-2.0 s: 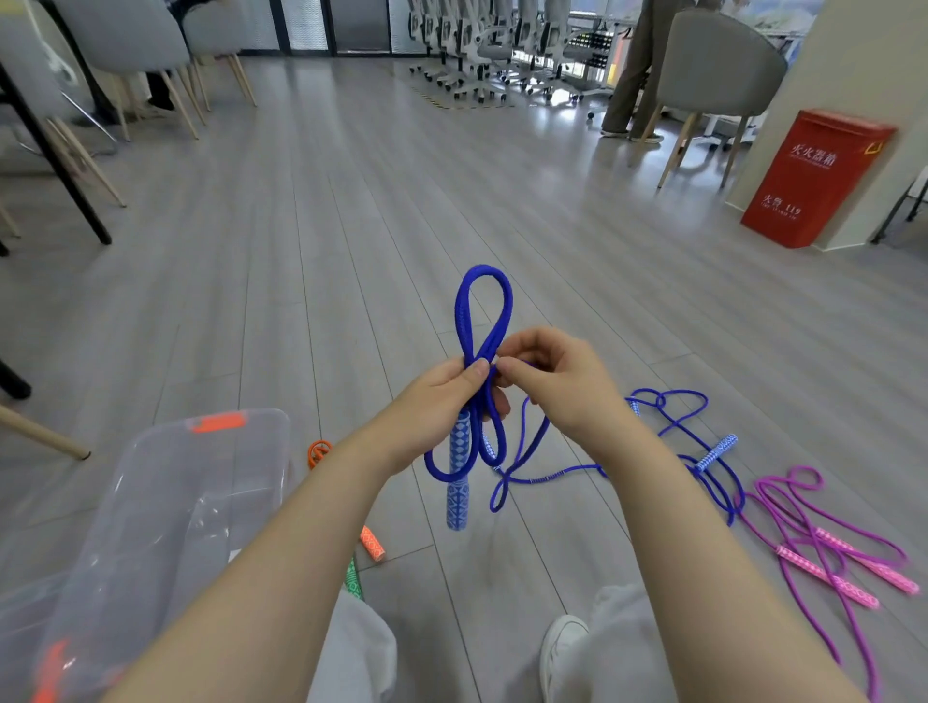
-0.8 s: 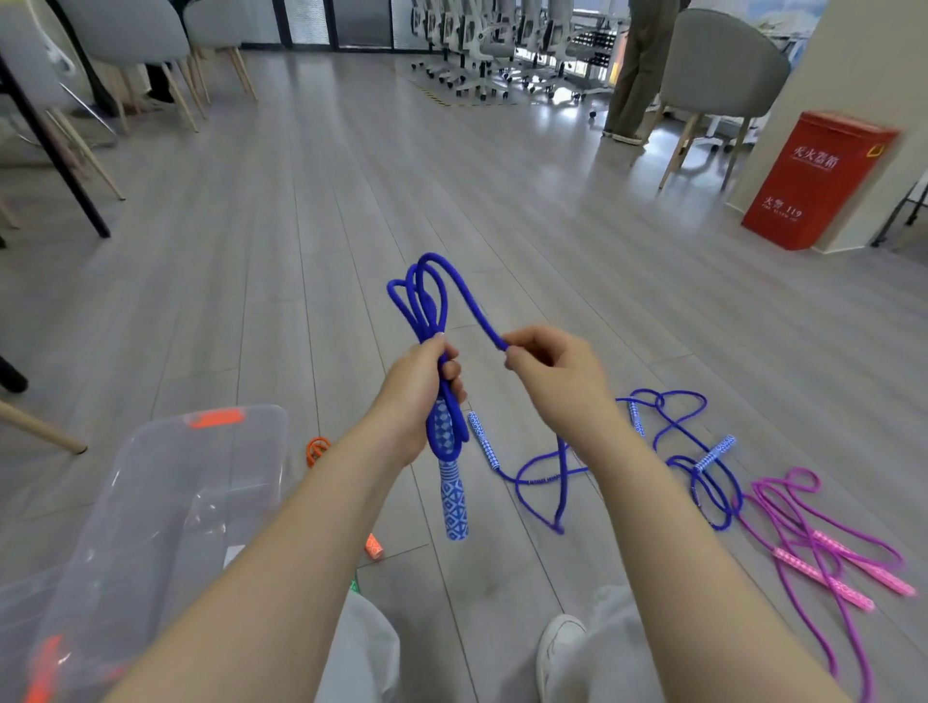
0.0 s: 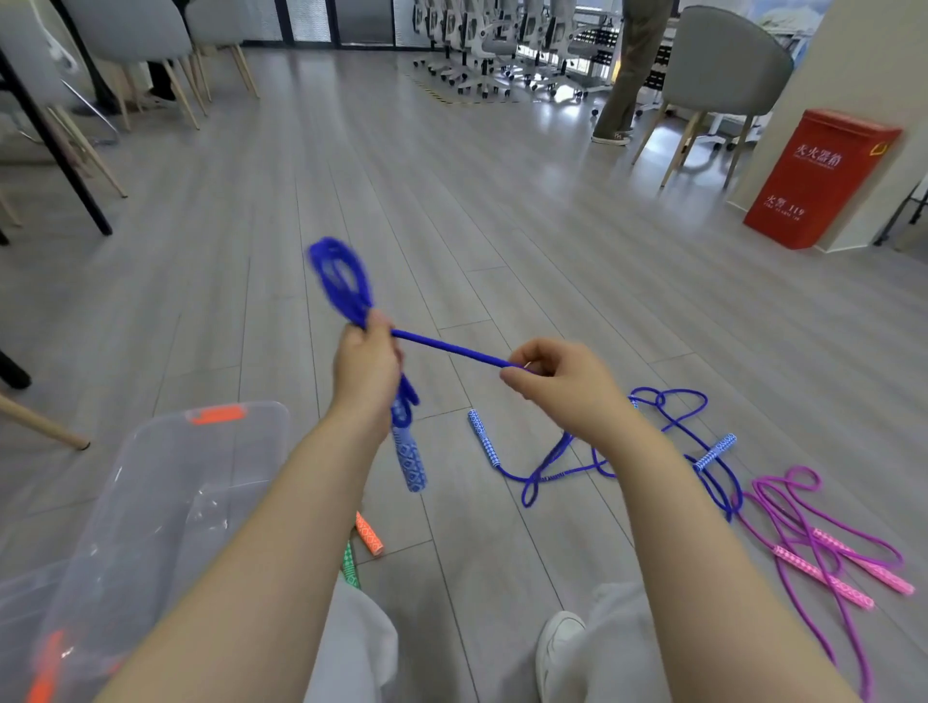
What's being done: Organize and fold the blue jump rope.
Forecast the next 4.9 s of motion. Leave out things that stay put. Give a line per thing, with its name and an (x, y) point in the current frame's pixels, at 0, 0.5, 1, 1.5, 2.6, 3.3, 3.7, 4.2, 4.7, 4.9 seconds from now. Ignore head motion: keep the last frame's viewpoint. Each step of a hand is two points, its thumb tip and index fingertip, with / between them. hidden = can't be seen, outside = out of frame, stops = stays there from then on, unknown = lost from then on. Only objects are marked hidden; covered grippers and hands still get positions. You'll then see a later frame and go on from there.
blue jump rope with patterned handles: (377, 341) (392, 337) (476, 372) (484, 380) (471, 368) (447, 355) (359, 335) (463, 370) (477, 378) (467, 371)
left hand: (373, 311)/(392, 330) (386, 310)/(406, 313) (484, 354)/(505, 364) (498, 366)/(507, 383) (485, 348)/(494, 361) (449, 321)/(467, 341) (334, 310)/(355, 312) (469, 346)/(482, 356) (499, 368)/(507, 386) (485, 360)/(493, 368)
right hand: (503, 368)/(505, 373) (536, 348)/(528, 358) (508, 354)/(500, 362) (500, 366)/(499, 371) (491, 344)/(495, 339) (484, 362)/(483, 359) (555, 356)/(538, 361) (488, 363)/(477, 365) (499, 354)/(513, 348) (501, 354)/(513, 357)

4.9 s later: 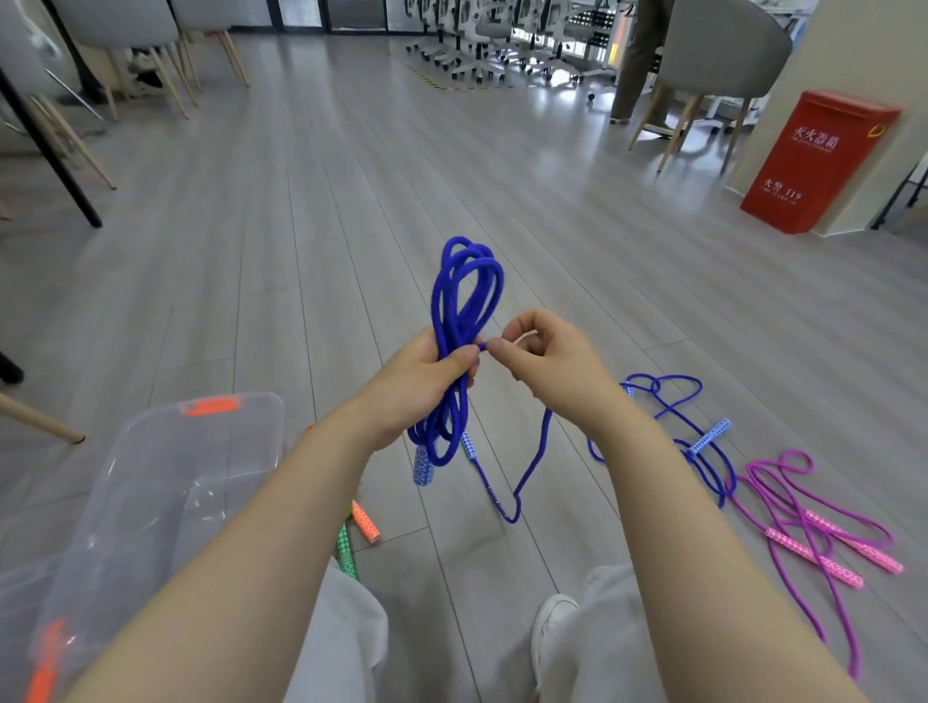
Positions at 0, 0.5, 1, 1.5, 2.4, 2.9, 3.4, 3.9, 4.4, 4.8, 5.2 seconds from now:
blue jump rope with patterned handles: (455, 357) (383, 331) (419, 336) (337, 324) (453, 353) (412, 336) (354, 323) (442, 354) (458, 363) (438, 354) (432, 353)
left hand: (473, 345)/(481, 353) (387, 308)/(395, 314) (430, 313)/(440, 318) (325, 304)/(329, 304) (460, 336)/(470, 336) (408, 312)/(422, 316) (339, 294)/(351, 300) (454, 327)/(466, 341) (479, 336)/(488, 369) (458, 330)/(464, 344) (465, 323)/(463, 358)
right hand: (488, 339)/(501, 342) (512, 324)/(502, 331) (442, 379)/(454, 387) (522, 356)/(527, 373) (474, 342)/(475, 340) (462, 364)/(459, 359) (528, 346)/(515, 351) (466, 362)/(458, 355) (469, 342)/(521, 346) (501, 335)/(503, 346) (475, 401)/(480, 425)

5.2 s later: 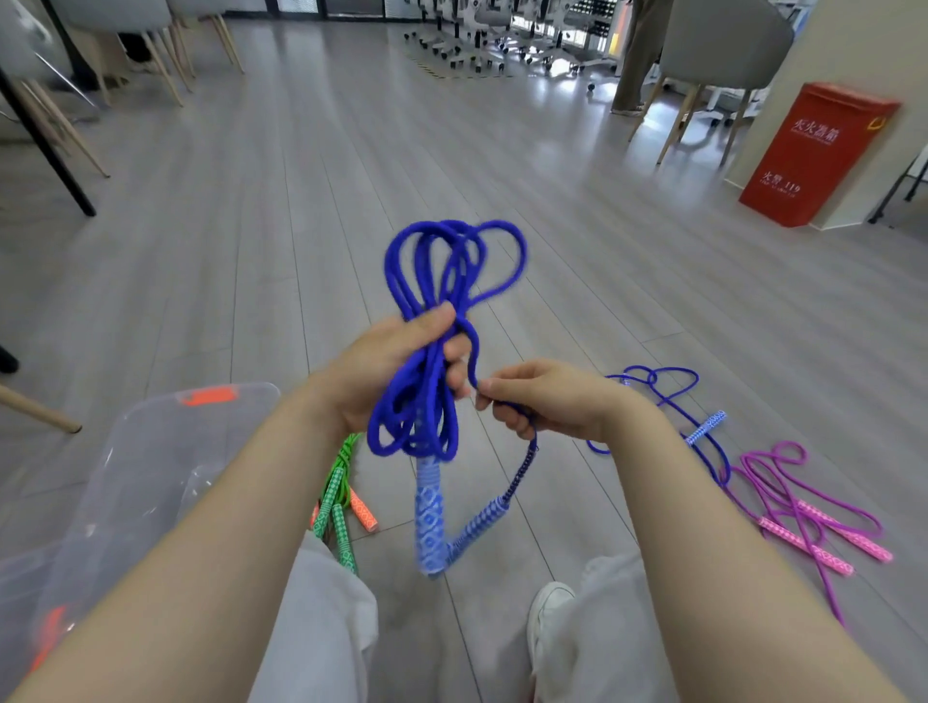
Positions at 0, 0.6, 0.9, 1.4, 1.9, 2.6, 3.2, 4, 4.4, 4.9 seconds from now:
blue jump rope with patterned handles: (431, 341) (486, 435) (488, 406) (435, 373) (455, 409) (458, 499) (430, 351) (440, 328) (472, 384) (464, 459)
left hand: (464, 311)/(462, 345) (479, 451)/(464, 407) (490, 416)/(464, 397) (460, 377)/(440, 387) (458, 432)/(463, 406) (449, 509)/(464, 489) (440, 363)/(419, 353) (445, 331)/(447, 327) (475, 406)/(473, 382) (452, 470)/(464, 450)
right hand: (473, 390)/(478, 414) (478, 383)/(481, 395) (487, 345)/(491, 358) (483, 384)/(463, 391) (480, 433)/(492, 434) (474, 446)/(474, 445) (461, 363)/(461, 368) (458, 374)/(455, 376) (485, 393)/(479, 383) (484, 431)/(489, 412)

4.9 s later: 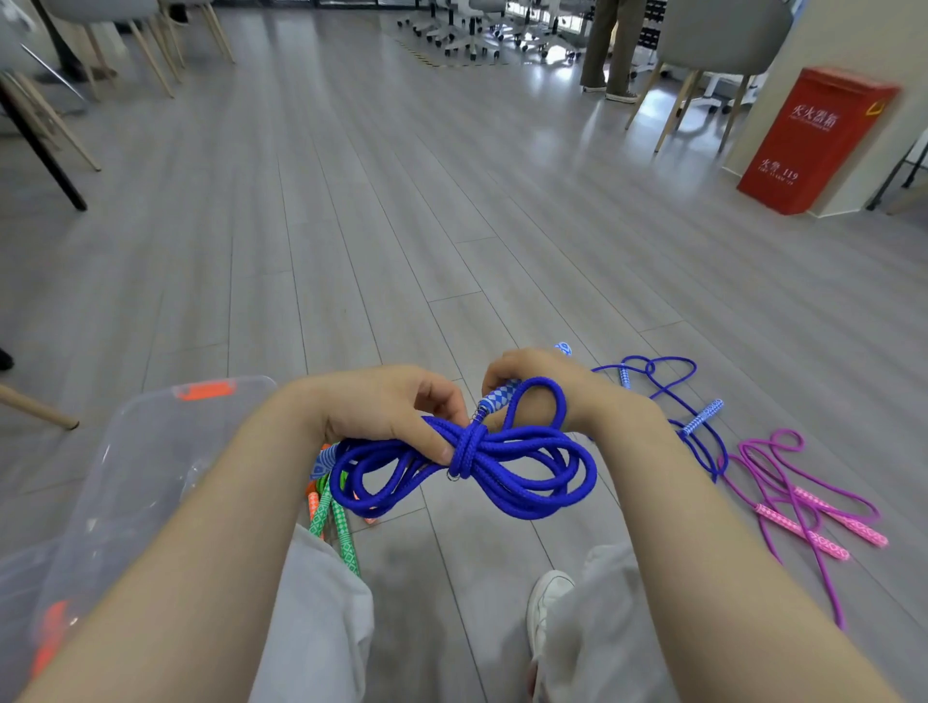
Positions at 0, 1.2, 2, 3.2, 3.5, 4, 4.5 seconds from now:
blue jump rope with patterned handles: (461, 449) (444, 340) (465, 336) (471, 327) (469, 322) (465, 317) (458, 320)
left hand: (449, 459)/(461, 440) (440, 360)/(427, 346) (455, 344)/(454, 330) (461, 361)/(458, 364) (472, 353)/(463, 362) (470, 346)/(462, 365) (467, 372)/(469, 369)
right hand: (481, 420)/(486, 402) (454, 351)/(456, 381) (460, 386)/(464, 382) (500, 371)/(504, 376) (500, 368)/(504, 372) (481, 364)/(473, 357) (472, 376)/(468, 352)

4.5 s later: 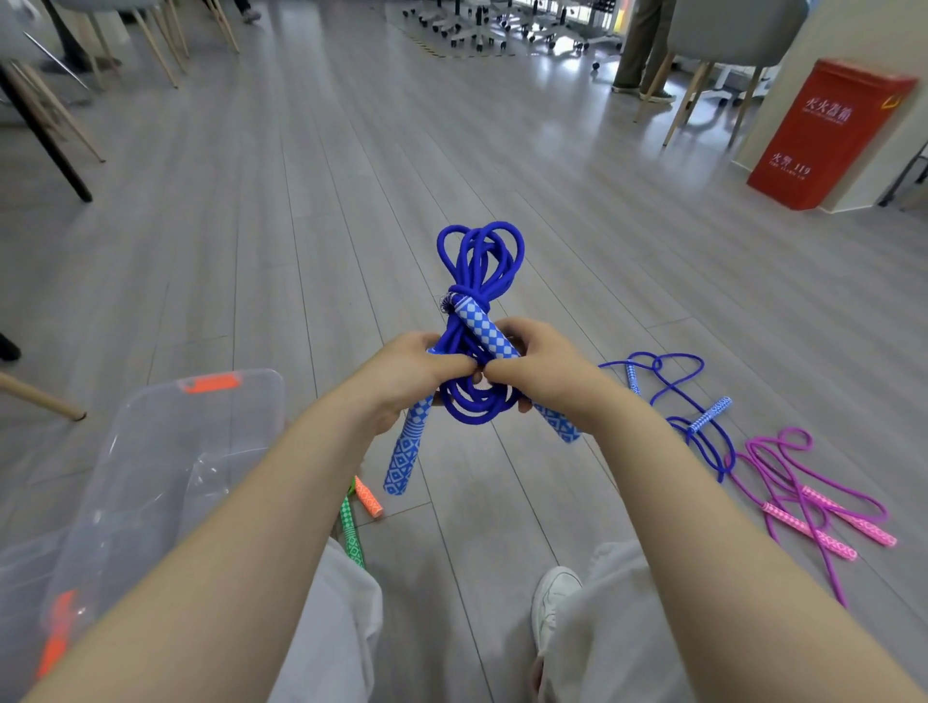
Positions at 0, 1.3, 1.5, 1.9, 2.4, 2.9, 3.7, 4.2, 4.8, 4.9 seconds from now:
blue jump rope with patterned handles: (468, 315) (447, 299) (453, 304) (469, 302) (473, 301) (464, 295) (443, 278) (439, 273) stops
left hand: (476, 367)/(478, 365) (439, 310)/(436, 326) (449, 315)/(453, 328) (473, 336)/(473, 342) (462, 292)/(492, 321) (451, 284)/(482, 308) (443, 274)/(475, 293) (457, 286)/(478, 298) (457, 306)/(457, 302) (458, 311)/(454, 301)
right hand: (482, 372)/(478, 347) (501, 346)/(524, 369) (538, 330)/(517, 326) (440, 314)/(463, 304) (455, 308)/(480, 294) (446, 333)/(453, 327) (464, 302)/(460, 292) (467, 300)/(487, 291) (457, 324)/(482, 304) (460, 328)/(483, 308)

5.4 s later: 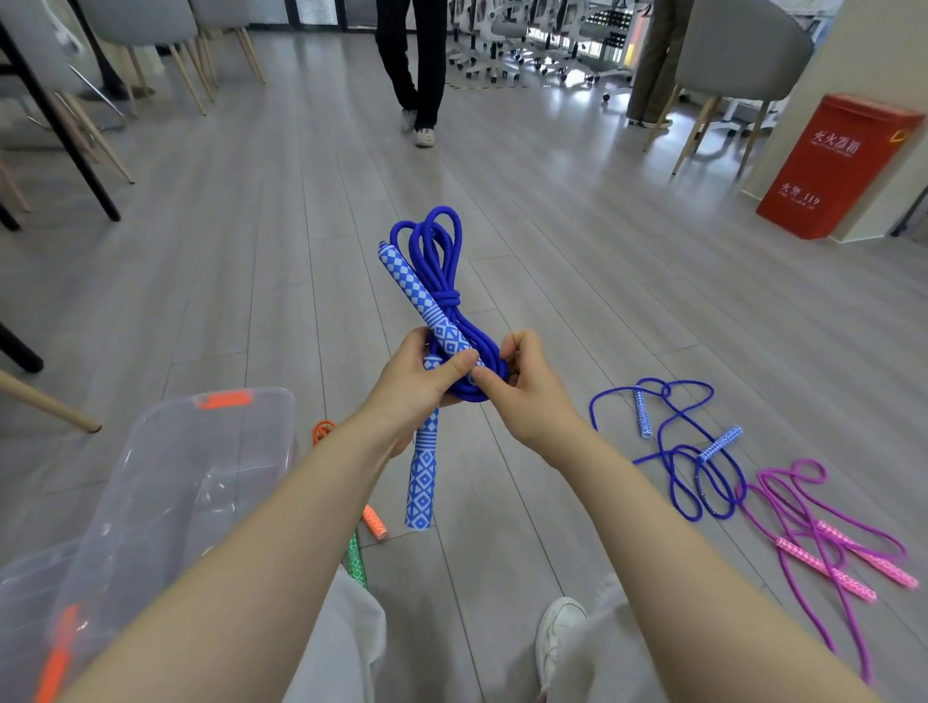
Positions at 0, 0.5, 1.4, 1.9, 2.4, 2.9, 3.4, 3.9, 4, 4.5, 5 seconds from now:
blue jump rope with patterned handles: (447, 307) (441, 302) (459, 325) (465, 337) (462, 341) (438, 328) (452, 322) (445, 336) (460, 336) (477, 333) (442, 325)
left hand: (474, 352)/(461, 339) (469, 337)/(463, 333) (474, 376)/(462, 346) (481, 390)/(461, 354) (475, 389)/(451, 357) (468, 365)/(447, 333) (479, 363)/(468, 339) (485, 363)/(482, 361) (479, 328)/(495, 354) (442, 296)/(502, 335) (473, 338)/(480, 341)
right hand: (475, 366)/(499, 360) (476, 348)/(495, 345) (458, 394)/(492, 414) (469, 406)/(487, 419) (465, 406)/(479, 419) (466, 383)/(474, 399) (475, 383)/(489, 396) (481, 385)/(491, 403) (497, 383)/(497, 396) (523, 377)/(529, 395) (505, 325)/(517, 372)

